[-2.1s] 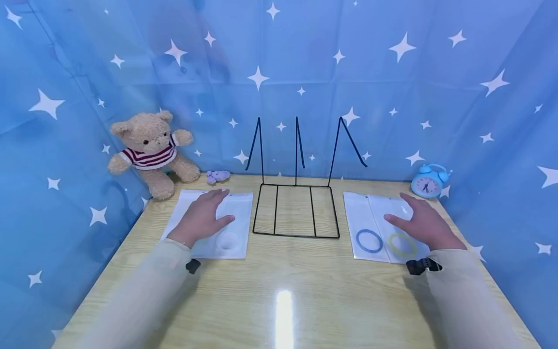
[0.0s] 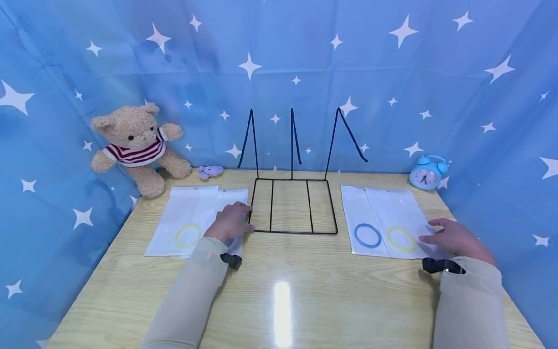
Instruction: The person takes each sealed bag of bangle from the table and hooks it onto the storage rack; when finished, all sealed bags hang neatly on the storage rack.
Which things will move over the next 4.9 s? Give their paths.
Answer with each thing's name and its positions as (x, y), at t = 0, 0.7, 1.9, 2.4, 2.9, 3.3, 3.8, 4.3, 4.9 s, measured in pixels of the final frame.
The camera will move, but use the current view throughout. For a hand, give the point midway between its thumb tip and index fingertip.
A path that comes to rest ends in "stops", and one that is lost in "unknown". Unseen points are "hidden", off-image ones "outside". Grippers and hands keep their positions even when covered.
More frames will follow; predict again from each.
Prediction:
sealed bag with yellow bangle: (397, 222) (400, 222) (397, 191) (392, 187) (391, 192) (381, 188) (371, 184) (364, 184) (363, 182)
right hand: (433, 231) (436, 234) (431, 202) (429, 200) (426, 204) (417, 202) (406, 199) (395, 199) (390, 209)

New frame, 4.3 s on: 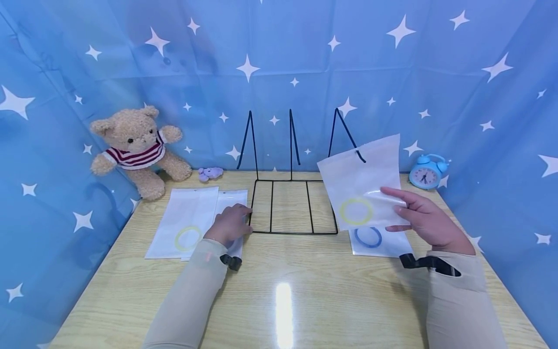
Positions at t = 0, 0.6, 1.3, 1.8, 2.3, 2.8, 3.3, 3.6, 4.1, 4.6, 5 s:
sealed bag with yellow bangle: (363, 184) (362, 182) (361, 175) (358, 161) (357, 151) (338, 147) stops
right hand: (394, 198) (389, 208) (386, 203) (386, 198) (383, 195) (387, 192) (395, 191) (397, 210) (403, 229) (404, 236) (404, 236)

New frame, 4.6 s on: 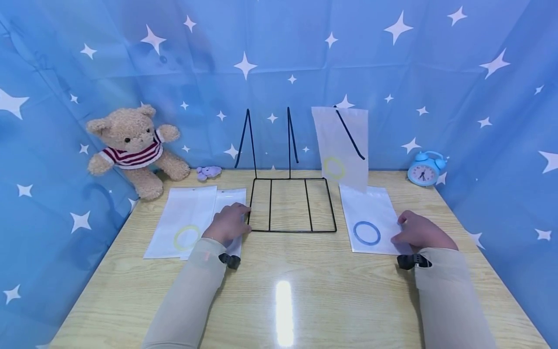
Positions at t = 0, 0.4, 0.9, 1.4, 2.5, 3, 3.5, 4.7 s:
sealed bag with blue bangle: (372, 219) (372, 219) (370, 219) (371, 220) (399, 185) (418, 168) (404, 167) (329, 196)
right hand: (403, 233) (403, 233) (397, 234) (401, 229) (424, 198) (437, 188) (426, 187) (369, 208)

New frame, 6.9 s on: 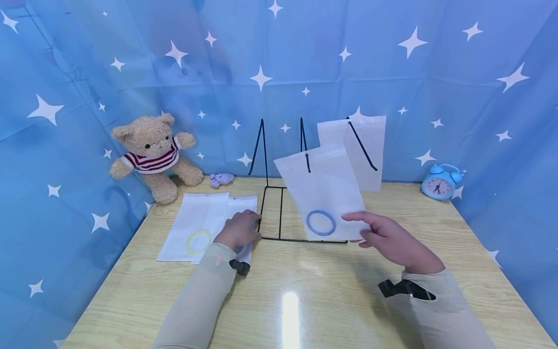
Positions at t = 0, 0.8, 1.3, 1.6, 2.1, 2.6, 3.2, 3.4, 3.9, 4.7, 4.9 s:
sealed bag with blue bangle: (323, 193) (322, 172) (319, 158) (307, 155) stops
left hand: (267, 226) (268, 226) (268, 226) (268, 226) (268, 226) (267, 221) (199, 208) (186, 215) (182, 228) (181, 218) (188, 218)
right hand: (360, 225) (353, 215) (352, 212) (351, 212) (352, 218) (353, 232) stops

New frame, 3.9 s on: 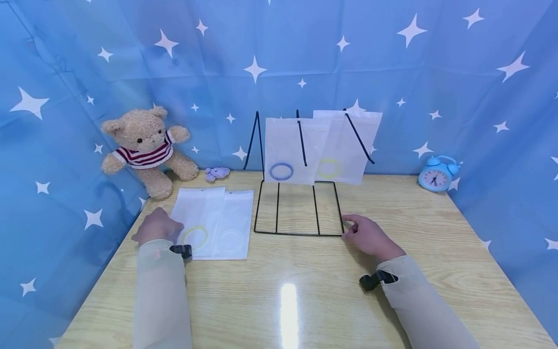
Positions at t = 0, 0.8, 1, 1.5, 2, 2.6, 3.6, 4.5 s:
sealed bag with yellow bangle: (193, 222) (196, 221) (198, 218) (208, 202) (214, 193) (222, 197) (234, 189) (247, 179)
left hand: (177, 224) (177, 214) (184, 213) (190, 200) (194, 194) (203, 193) (213, 190) (224, 187)

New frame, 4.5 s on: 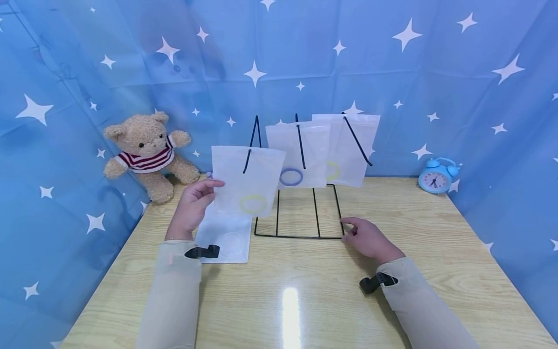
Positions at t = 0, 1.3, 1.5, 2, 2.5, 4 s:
sealed bag with yellow bangle: (247, 181) (249, 183) (250, 179) (254, 165) (253, 160) (251, 152)
left hand: (224, 190) (237, 204) (237, 201) (243, 193) (246, 192) (207, 214)

